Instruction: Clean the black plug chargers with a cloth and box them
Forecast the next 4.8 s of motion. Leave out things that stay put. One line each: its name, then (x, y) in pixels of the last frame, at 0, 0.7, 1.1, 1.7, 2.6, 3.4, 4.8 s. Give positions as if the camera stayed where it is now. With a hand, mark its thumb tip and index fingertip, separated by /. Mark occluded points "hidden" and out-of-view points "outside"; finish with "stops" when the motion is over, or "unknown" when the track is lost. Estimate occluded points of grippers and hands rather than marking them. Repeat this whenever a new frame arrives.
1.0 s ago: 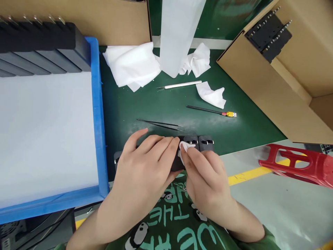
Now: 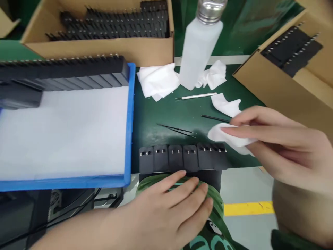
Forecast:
white wiping cloth: (189, 152) (158, 143) (184, 143) (199, 139) (221, 147) (187, 144) (152, 147)
left hand: (197, 219)/(210, 200) (190, 181)/(215, 173) (192, 188)/(215, 173) (191, 193)/(215, 170) (191, 191)/(217, 177) (189, 194)/(216, 175) (189, 193)/(218, 175)

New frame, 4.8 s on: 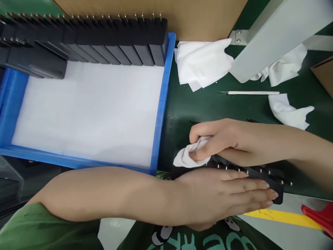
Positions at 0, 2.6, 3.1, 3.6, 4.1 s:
white wiping cloth: (191, 154) hidden (231, 143) (238, 159) (239, 152)

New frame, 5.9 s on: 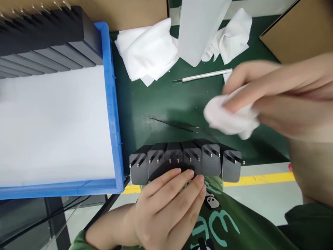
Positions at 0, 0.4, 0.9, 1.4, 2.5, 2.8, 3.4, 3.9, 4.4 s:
white wiping cloth: (232, 115) (186, 152) (191, 142) (165, 151) (233, 115) (295, 123) (243, 135) stops
left hand: (197, 189)/(203, 190) (194, 185)/(200, 180) (195, 188)/(199, 181) (195, 187)/(200, 181) (186, 217)/(186, 208) (143, 186)/(121, 160) (163, 179)/(162, 150) (163, 173)/(160, 149) (161, 173)/(160, 148)
right hand: (237, 96)/(215, 118) (202, 138)/(188, 160) (204, 133)/(197, 154) (179, 142)/(158, 160) (234, 126)/(214, 133) (325, 135)/(295, 136) (240, 192)/(265, 177) (205, 174)/(199, 162) (207, 169)/(202, 167)

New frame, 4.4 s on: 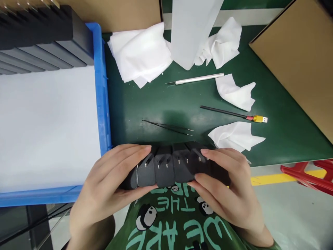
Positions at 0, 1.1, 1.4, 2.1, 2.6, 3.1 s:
white wiping cloth: (235, 138) (235, 138) (235, 138) (235, 138) (231, 137) (222, 135)
left hand: (152, 177)/(150, 151) (153, 176)/(151, 152) (154, 177)/(151, 152) (150, 179)/(137, 146) (151, 177)/(140, 145) (162, 203)/(170, 195)
right hand: (199, 173)/(193, 171) (205, 210)/(195, 188) (204, 206)/(196, 186) (246, 151)/(249, 135) (228, 135)/(241, 132) (217, 136)/(212, 137)

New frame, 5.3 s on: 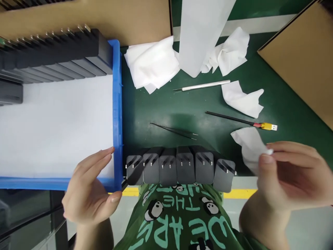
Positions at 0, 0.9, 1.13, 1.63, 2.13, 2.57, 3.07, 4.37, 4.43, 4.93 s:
white wiping cloth: (252, 147) (233, 137) (234, 134) (230, 129) (222, 125) (236, 131) (114, 202) hidden hidden (211, 107)
bunch of three black plug chargers: (151, 168) (151, 168) (151, 168) (153, 167) (156, 161) outside hidden hidden hidden outside
left hand: (126, 185)/(108, 159) (124, 191)/(106, 178) (122, 195)/(107, 182) (157, 207)/(146, 171) (170, 185)/(160, 162) unknown
right hand: (247, 155)/(259, 158) (233, 149)/(235, 152) (233, 148)/(235, 144) (238, 146)/(237, 139) (235, 144)/(234, 137) (254, 160)/(245, 149) outside unknown

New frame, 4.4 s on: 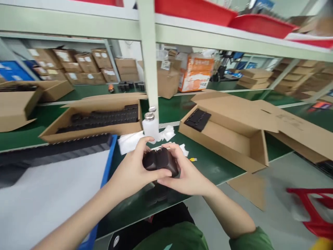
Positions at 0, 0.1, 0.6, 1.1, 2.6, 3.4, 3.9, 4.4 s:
bunch of three black plug chargers: (160, 162) (172, 154) (227, 124) (219, 131) (213, 124) stops
bunch of three black plug chargers: (158, 194) (158, 194) (158, 194) (158, 194) (158, 194) (161, 181) (126, 195) (118, 210)
left hand: (169, 171)/(156, 143) (181, 163)/(169, 138) (233, 114)/(228, 116) (228, 109)/(223, 114) (151, 202)/(147, 170) (170, 190)/(159, 170) (99, 179)/(133, 179) (93, 188)/(128, 186)
right hand: (158, 184)/(161, 147) (166, 173)/(171, 141) (220, 128)/(219, 123) (213, 137)/(220, 126) (216, 120)/(225, 109) (198, 183)/(198, 165) (175, 189)/(172, 173) (158, 178)/(154, 169)

